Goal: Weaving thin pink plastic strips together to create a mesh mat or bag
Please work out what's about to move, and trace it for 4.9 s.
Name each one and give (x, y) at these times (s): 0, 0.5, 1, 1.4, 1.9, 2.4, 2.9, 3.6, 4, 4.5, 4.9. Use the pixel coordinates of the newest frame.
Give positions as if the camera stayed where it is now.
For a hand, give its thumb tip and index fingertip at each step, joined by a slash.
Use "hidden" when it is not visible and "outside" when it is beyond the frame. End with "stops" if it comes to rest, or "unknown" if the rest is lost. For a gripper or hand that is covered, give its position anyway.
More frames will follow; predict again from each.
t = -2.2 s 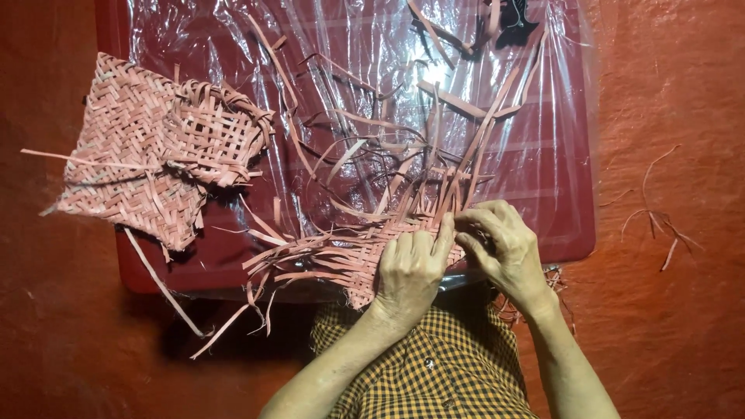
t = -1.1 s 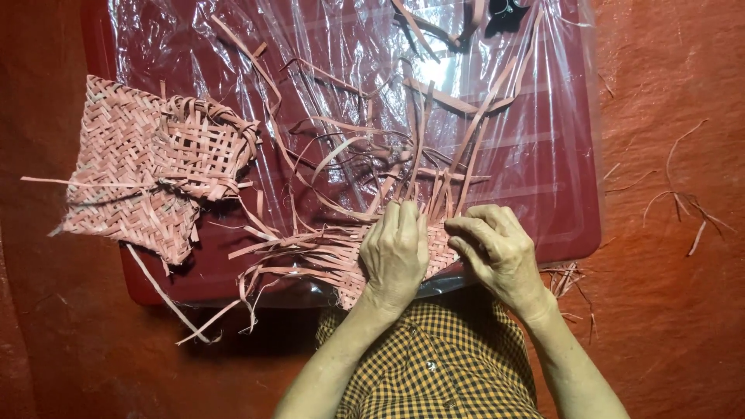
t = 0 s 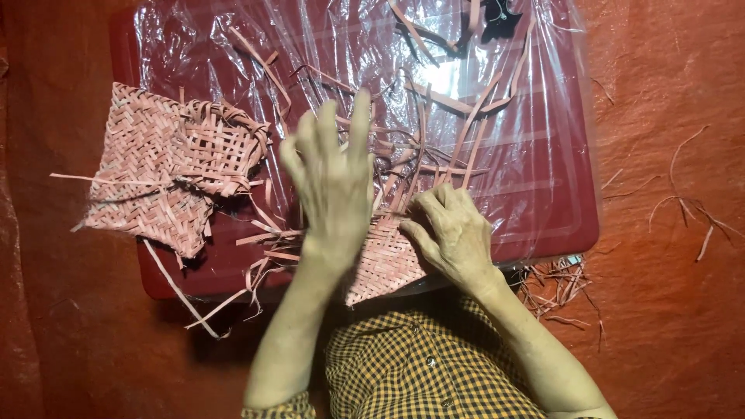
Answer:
left hand: (358, 154)/(359, 104) (350, 138)/(349, 133) (237, 111)/(243, 114) (97, 105)/(81, 106) (421, 182)/(409, 161) (408, 199)/(408, 192) (395, 210)/(410, 210) (412, 200)/(418, 191) (421, 210)/(423, 203) (425, 214)/(414, 192) (431, 220)/(429, 193)
right hand: (406, 222)/(418, 208) (414, 215)/(423, 215) (416, 213)/(424, 211) (416, 213)/(424, 209) (417, 216)/(426, 217) stops

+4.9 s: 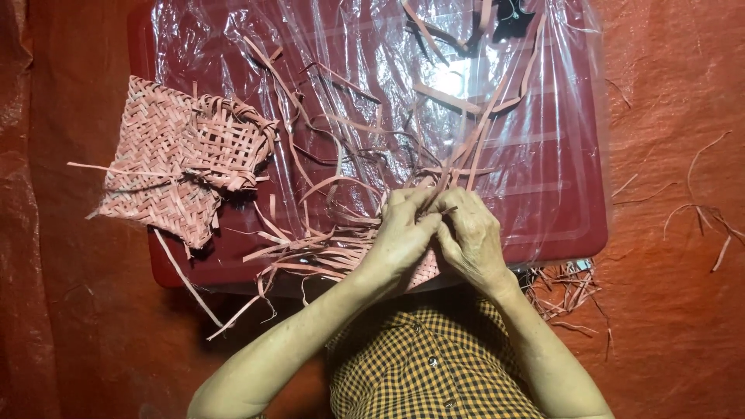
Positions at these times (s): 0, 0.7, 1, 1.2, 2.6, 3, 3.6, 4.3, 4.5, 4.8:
left hand: (439, 220)/(438, 193) (431, 201)/(425, 192) (427, 192)/(424, 199) (418, 194)/(421, 196) (406, 211)/(426, 202) (404, 212)/(416, 186) (418, 219)/(417, 213) (407, 213)/(407, 210) (417, 216)/(416, 210) (418, 218)/(420, 211)

